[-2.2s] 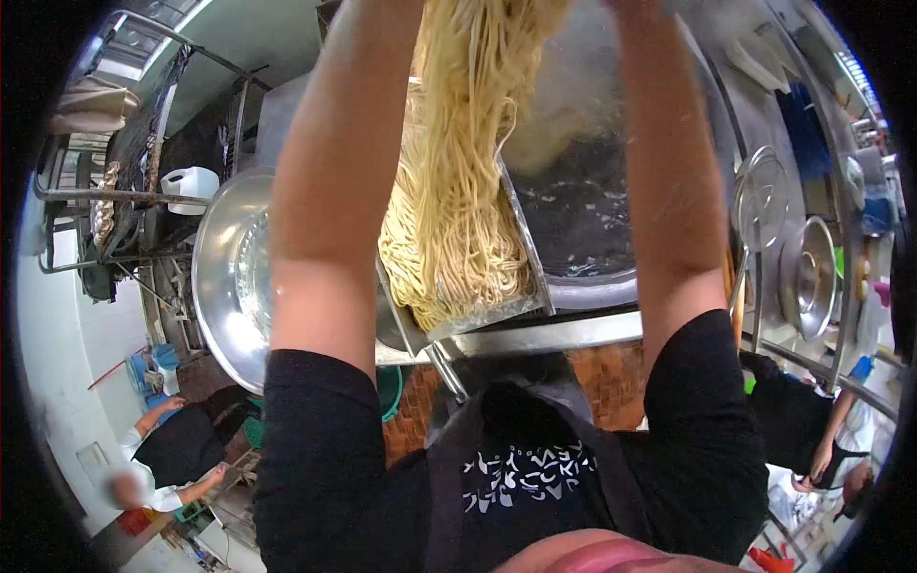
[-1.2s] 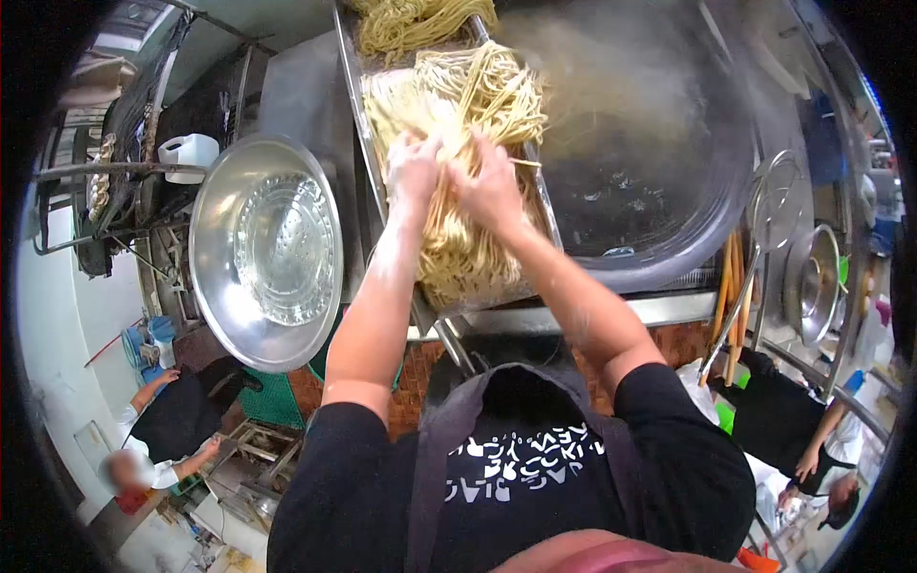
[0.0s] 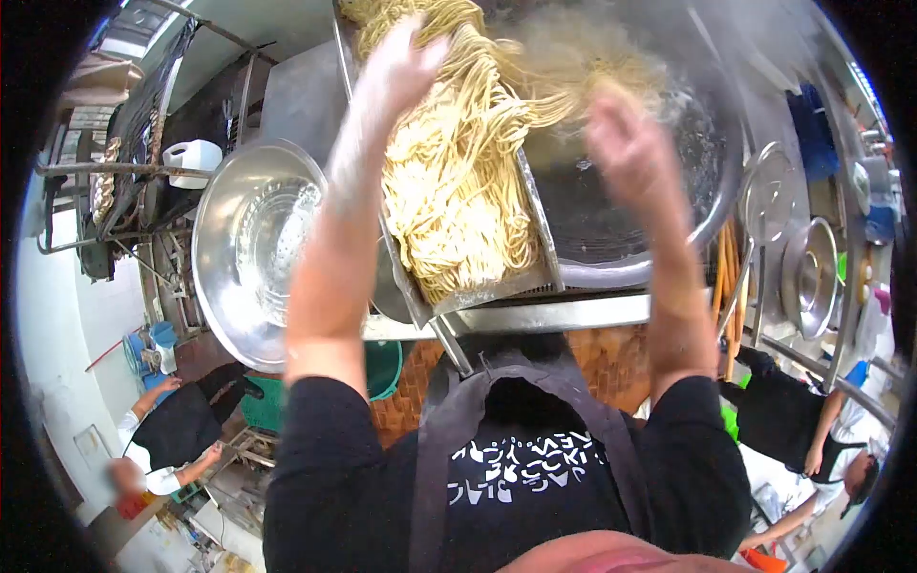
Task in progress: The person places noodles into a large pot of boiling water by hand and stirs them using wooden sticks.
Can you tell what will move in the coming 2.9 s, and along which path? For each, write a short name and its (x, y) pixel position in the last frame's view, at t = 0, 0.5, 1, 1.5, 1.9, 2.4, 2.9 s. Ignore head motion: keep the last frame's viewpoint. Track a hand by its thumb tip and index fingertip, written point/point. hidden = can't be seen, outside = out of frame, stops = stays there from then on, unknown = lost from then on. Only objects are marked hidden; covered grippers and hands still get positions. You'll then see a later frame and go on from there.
raw yellow noodles: (458, 172) (450, 187) (464, 170) (480, 152) (458, 165) (509, 70) (530, 66)
left hand: (442, 44)/(422, 22) (407, 133)/(428, 129) unknown
right hand: (595, 123)/(600, 94) (430, 127)/(456, 104) unknown

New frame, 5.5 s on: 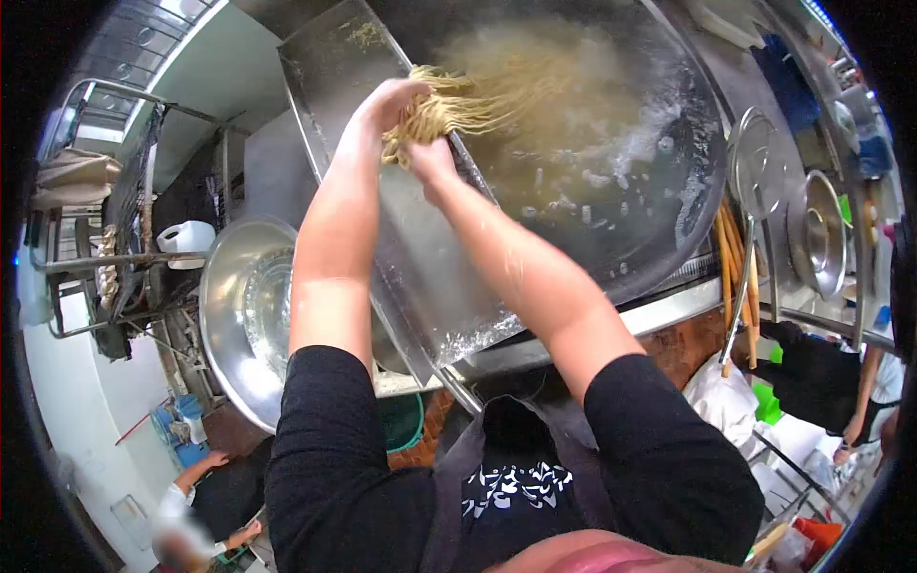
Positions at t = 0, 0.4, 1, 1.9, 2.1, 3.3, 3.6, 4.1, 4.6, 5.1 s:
raw yellow noodles: (437, 112) (496, 54) (514, 122) stops
long rectangular metal tray: (394, 193) (394, 193) (410, 217) (247, 364) (251, 365) (259, 365) stops
steel dipper with handle: (390, 347) (390, 347) (390, 347) (390, 347) (390, 347) (386, 387) (381, 404) (815, 293) (880, 180) hidden
left hand: (427, 74)/(433, 81) outside (353, 245)/(301, 252) (243, 402)/(229, 391) (243, 401)/(231, 389) (332, 478)/(299, 479) (351, 484)/(320, 481) (414, 453)/(381, 446) (568, 398)/(540, 381) (707, 340)/(696, 334)
right hand: (403, 137)/(411, 128) (522, 28)/(521, 20) (427, 118)/(450, 105) (265, 333)/(269, 308) (272, 337)/(265, 314) (424, 425)/(426, 415) (439, 435)/(430, 423) (769, 384)/(783, 343) (869, 193)/(867, 195) (744, 325)/(751, 319)

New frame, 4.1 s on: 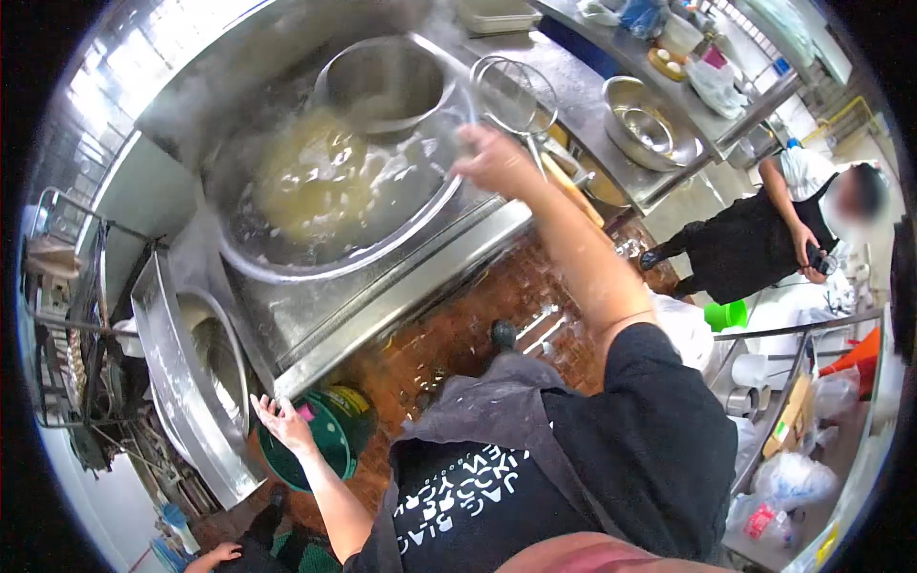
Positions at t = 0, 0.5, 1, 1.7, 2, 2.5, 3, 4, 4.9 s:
steel dipper with handle: (387, 89) (613, 18) hidden hidden hidden (629, 29) stops
long wooden stick: (524, 189) (524, 189) (524, 189) (513, 191) (510, 194) (467, 246) (402, 312) (447, 274) (362, 337)
short wooden stick: hidden (549, 142) (549, 142) (549, 142) (549, 142) (491, 208) (536, 239) (497, 195) (497, 195)
long wooden stick: (546, 184) (546, 184) (546, 184) (546, 184) (546, 184) (546, 184) (546, 184) (556, 214) (585, 189)
left hand: (281, 400)/(253, 395) (356, 298)/(325, 287) (512, 234)/(509, 240) (543, 205)/(546, 211) (539, 210)/(538, 215) (482, 281)/(485, 290) (392, 410)/(385, 406) (432, 372)/(419, 363) (340, 476)/(331, 460)
right hand: (455, 169)/(453, 141) (618, 35)/(617, 38) (560, 211)/(570, 206) (553, 208)/(555, 192) (551, 214)/(554, 198) (486, 251)/(488, 250) (557, 280)/(561, 276) (595, 265)/(599, 255) (717, 267)/(706, 233)

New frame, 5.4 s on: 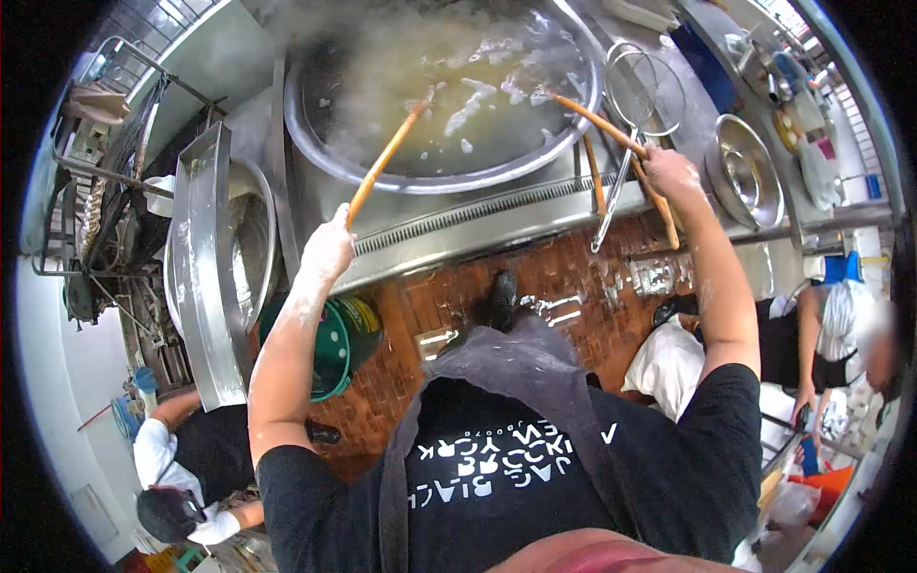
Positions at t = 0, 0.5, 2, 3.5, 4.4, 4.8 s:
long wooden stick: (384, 158) (445, 86) (357, 131) (388, 153) (433, 80) (441, 81)
long wooden stick: (609, 132) (558, 85) (554, 103) (533, 113) (537, 74) (533, 58)
left hand: (352, 234)/(345, 206) (427, 104)/(422, 111) (315, 175)/(322, 162) (350, 200)/(362, 171) (418, 100)/(417, 98) (424, 101)/(430, 90)
right hand: (648, 158)/(653, 162) (586, 95)/(588, 98) (608, 128)/(611, 132) (573, 135)/(569, 132) (556, 82)/(558, 83) (550, 58)/(552, 63)

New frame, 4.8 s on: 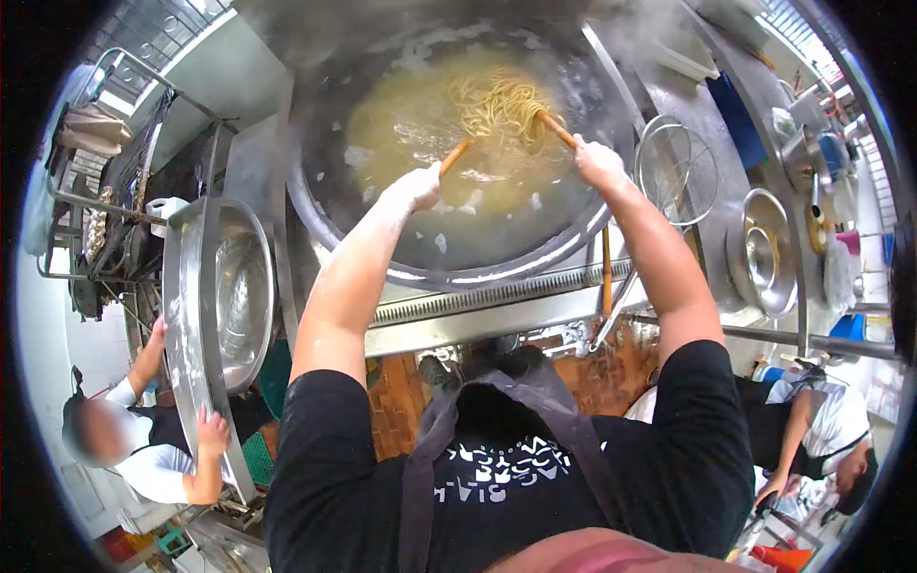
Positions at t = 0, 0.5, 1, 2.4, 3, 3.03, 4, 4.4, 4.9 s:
long wooden stick: (451, 159) (423, 241) (289, 283) (398, 244) (282, 283) (285, 282) (382, 188) (292, 261) (302, 251)
long wooden stick: (560, 132) (588, 187) (556, 297) (526, 208) (548, 281) (549, 279) (499, 213) (464, 266) (568, 300)
left hand: (430, 184)/(438, 167) (386, 287)/(399, 260) (248, 340)/(255, 307) (358, 285)/(379, 256) (237, 344)/(244, 308) (244, 337)/(253, 304) (357, 218)/(368, 201) (249, 353)/(245, 316) (258, 332)/(256, 289)
right hand: (579, 145)/(581, 147) (623, 227)/(629, 229) (642, 405)/(639, 364) (567, 242)/(557, 229) (645, 375)/(641, 354) (636, 363)/(631, 342) (534, 238)/(526, 228) (507, 309)/(493, 285) (674, 417)/(668, 366)

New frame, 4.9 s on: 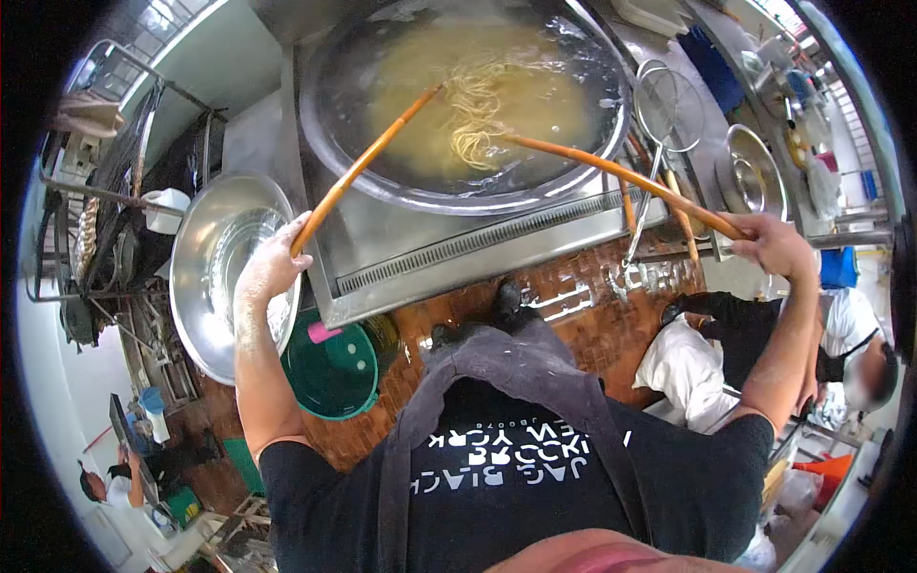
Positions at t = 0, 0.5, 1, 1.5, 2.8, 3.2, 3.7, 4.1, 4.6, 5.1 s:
long wooden stick: (361, 165) (461, 126) (479, 90) (478, 142) (422, 96) (415, 101) (329, 187) (358, 163) (460, 126) (473, 82)
long wooden stick: (630, 175) (601, 132) (565, 81) (619, 102) (502, 91) (514, 80) (482, 140) (591, 111) (622, 103) (547, 62)
left hand: (308, 260)/(305, 213) (438, 154)/(439, 141) (469, 106)/(467, 103) (450, 183)/(458, 151) (416, 119)/(410, 121) (397, 151)/(397, 125) (306, 318)/(288, 279) (320, 262)/(315, 215) (448, 149)/(446, 140) (468, 105)/(463, 92)
right hand: (740, 253)/(721, 216) (627, 158)/(629, 165) (582, 94)/(583, 95) (657, 133)/(657, 134) (524, 105)/(527, 108) (542, 102)/(534, 96) (523, 171)/(516, 162) (708, 176)/(684, 143) (656, 130)/(647, 122) (575, 85)/(564, 68)

